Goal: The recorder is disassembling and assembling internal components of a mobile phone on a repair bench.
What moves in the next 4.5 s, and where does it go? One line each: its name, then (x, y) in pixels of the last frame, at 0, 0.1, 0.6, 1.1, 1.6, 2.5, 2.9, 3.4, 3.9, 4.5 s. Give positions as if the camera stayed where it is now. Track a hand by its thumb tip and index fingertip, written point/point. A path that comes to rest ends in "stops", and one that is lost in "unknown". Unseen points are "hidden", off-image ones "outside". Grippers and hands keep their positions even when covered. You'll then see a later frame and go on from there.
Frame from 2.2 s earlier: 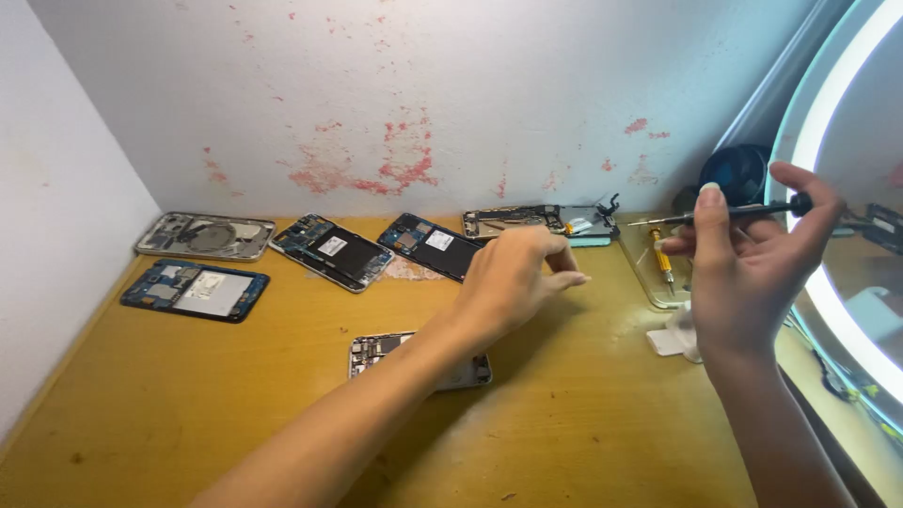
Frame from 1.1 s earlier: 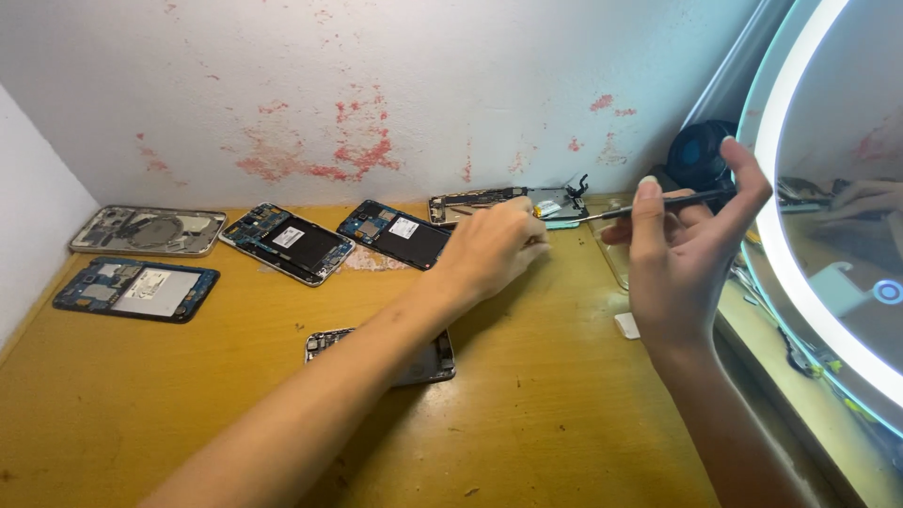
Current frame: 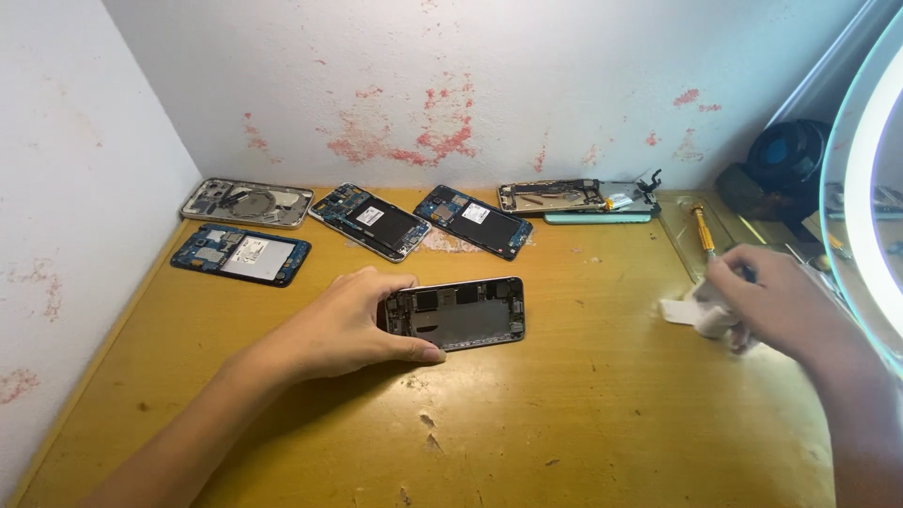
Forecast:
opened silver phone housing: (451, 316) (452, 318) (460, 332) (467, 339) (461, 322) (458, 339) (465, 331) (456, 291) (461, 299) (460, 300)
black precision screwdriver: (691, 257) (694, 267) (486, 256) (502, 242) (505, 236) (509, 226) (498, 227) (548, 264) (552, 238) (516, 257)
white plastic phone stand: (703, 310) (656, 308) (464, 286) (454, 292) (458, 286) (467, 276) (460, 285) (462, 330) stops
left hand: (438, 361)/(404, 323) (438, 360)/(404, 324) (426, 352)/(417, 336) (428, 353)/(428, 335) (424, 337)/(416, 328) (418, 354)/(418, 335) (424, 341)/(433, 322) (433, 308)/(428, 292) (422, 294)/(418, 300) (419, 290)/(422, 295)
right hand: (720, 267)/(721, 288) (650, 265)/(660, 290) (452, 272)/(462, 263) (470, 314)/(487, 299) (478, 290)/(481, 286) (500, 287)/(486, 273) (491, 288)/(475, 281) (511, 280)/(514, 267) (551, 226)/(533, 172) (498, 275)/(500, 207)

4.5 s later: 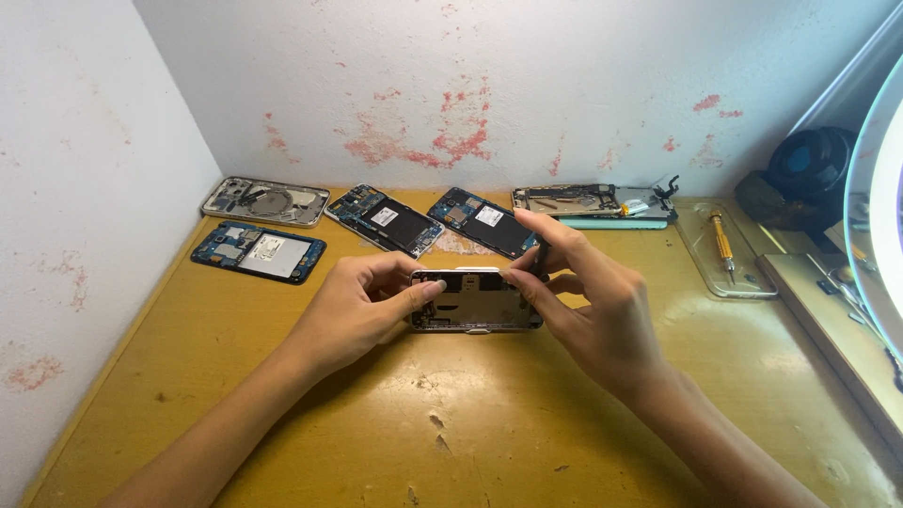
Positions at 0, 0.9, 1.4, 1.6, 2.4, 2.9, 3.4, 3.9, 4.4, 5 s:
left hand: (435, 290)/(437, 295) (434, 290)/(436, 293) (434, 290)/(438, 294) (435, 290)/(439, 295) (434, 295)/(435, 299) (451, 307)/(449, 267) (460, 321)/(464, 291) (459, 317)/(466, 289) (461, 323)/(466, 291) (471, 341)/(463, 326)
right hand: (514, 277)/(519, 209) (520, 244)/(523, 196) (536, 242)/(531, 196) (532, 245)/(531, 199) (534, 253)/(530, 203) (536, 255)/(536, 205) (540, 251)/(539, 206) (541, 249)/(539, 207) (541, 249)/(537, 208) (540, 245)/(546, 203)

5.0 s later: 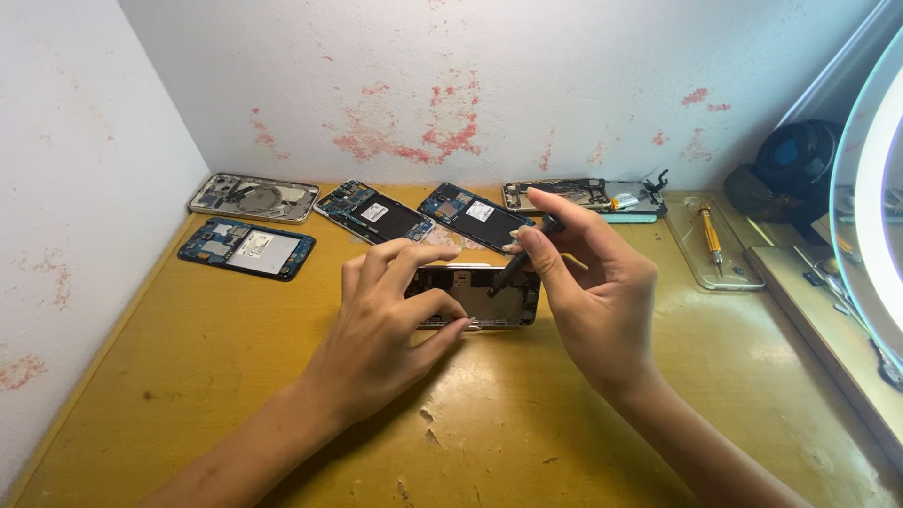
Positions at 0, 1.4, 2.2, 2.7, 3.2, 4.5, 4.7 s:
black precision screwdriver: (521, 260) (502, 267) (508, 265) (504, 266) (514, 260) stops
left hand: (460, 334)/(451, 320) (453, 314)/(442, 302) (457, 331)/(438, 318) (458, 324)/(447, 308) (464, 337)/(448, 323) stops
right hand: (527, 238)/(533, 196) (499, 249)/(491, 196) (506, 243)/(501, 195) (501, 249)/(498, 198) (512, 242)/(515, 186) stops

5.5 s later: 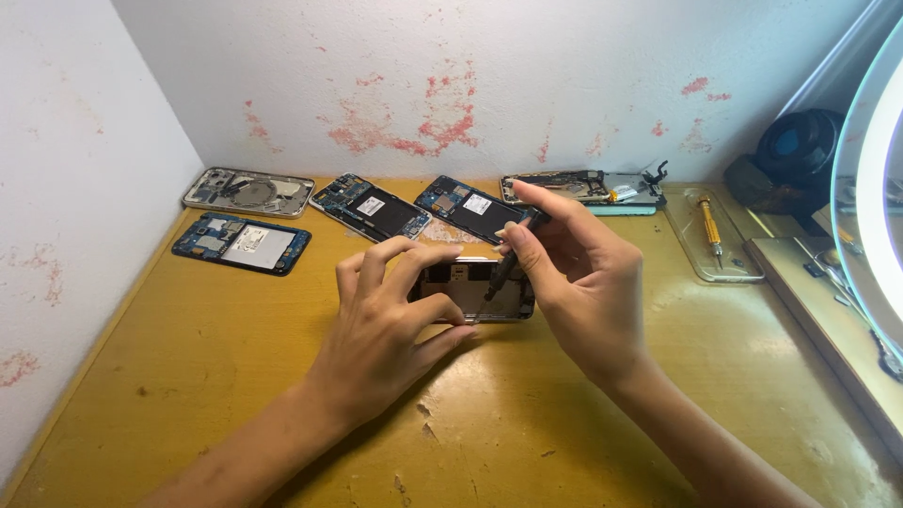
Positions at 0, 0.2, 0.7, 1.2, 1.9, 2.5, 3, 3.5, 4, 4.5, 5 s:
black precision screwdriver: (509, 260) (508, 259) (507, 259) (506, 260) (508, 258) (509, 258) (510, 258) (491, 261) (489, 261) (495, 261) (502, 259)
tiny metal bracket: hidden (474, 319) (496, 336) stops
left hand: (473, 344)/(449, 326) (476, 346)/(452, 331) (467, 339)/(449, 325) (467, 341)/(447, 325) (467, 336)/(447, 323) (466, 332)/(448, 320) (462, 330)/(444, 317) (457, 327)/(442, 310) (456, 321)/(443, 307) (462, 326)/(439, 312) (463, 330)/(443, 313)
right hand: (512, 234)/(514, 188) (512, 233)/(516, 186) (508, 240)/(510, 194) (505, 243)/(508, 197) (511, 237)/(515, 193) (515, 233)/(518, 192) (513, 237)/(517, 193) (478, 237)/(479, 185) (485, 238)/(479, 185) (500, 241)/(488, 186) (499, 241)/(504, 186)

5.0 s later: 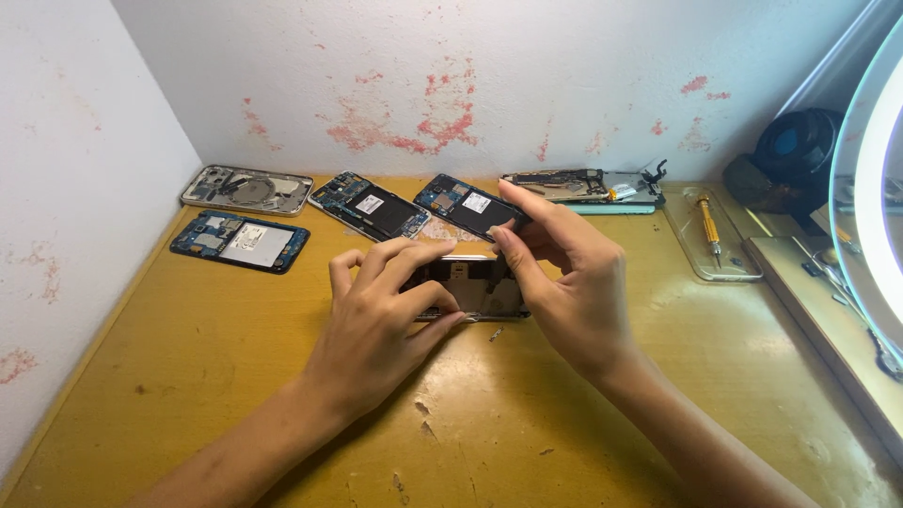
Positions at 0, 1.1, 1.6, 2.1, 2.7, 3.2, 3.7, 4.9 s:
left hand: (463, 327)/(442, 311) (459, 327)/(441, 314) (459, 327)/(441, 312) (460, 327)/(442, 312) (459, 328)/(441, 314) (462, 327)/(444, 310) (462, 328)/(444, 312) (443, 301)/(432, 292)

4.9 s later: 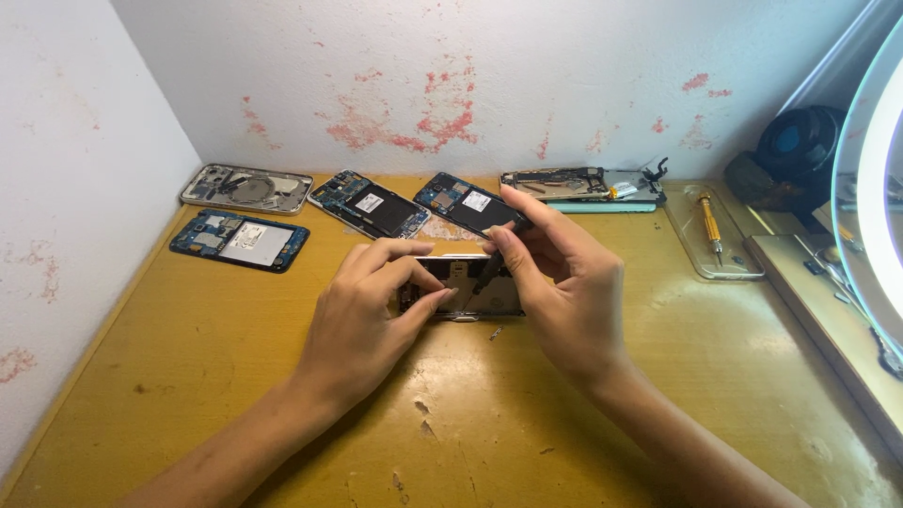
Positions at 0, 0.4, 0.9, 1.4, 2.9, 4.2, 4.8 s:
black precision screwdriver: (495, 258) (467, 257) (467, 258) (485, 254) (484, 258) (484, 254) (491, 262)
left hand: (442, 298)/(431, 290) (438, 295)/(429, 283) (441, 295)/(435, 284) (446, 306)/(442, 290) (451, 315)/(435, 302) (454, 327)/(438, 309) (447, 305)/(438, 296)
right hand: (500, 236)/(505, 187) (451, 230)/(452, 178) (453, 237)/(453, 184) (480, 233)/(479, 175) (485, 240)/(484, 184) (487, 233)/(495, 180) (489, 241)/(488, 191)

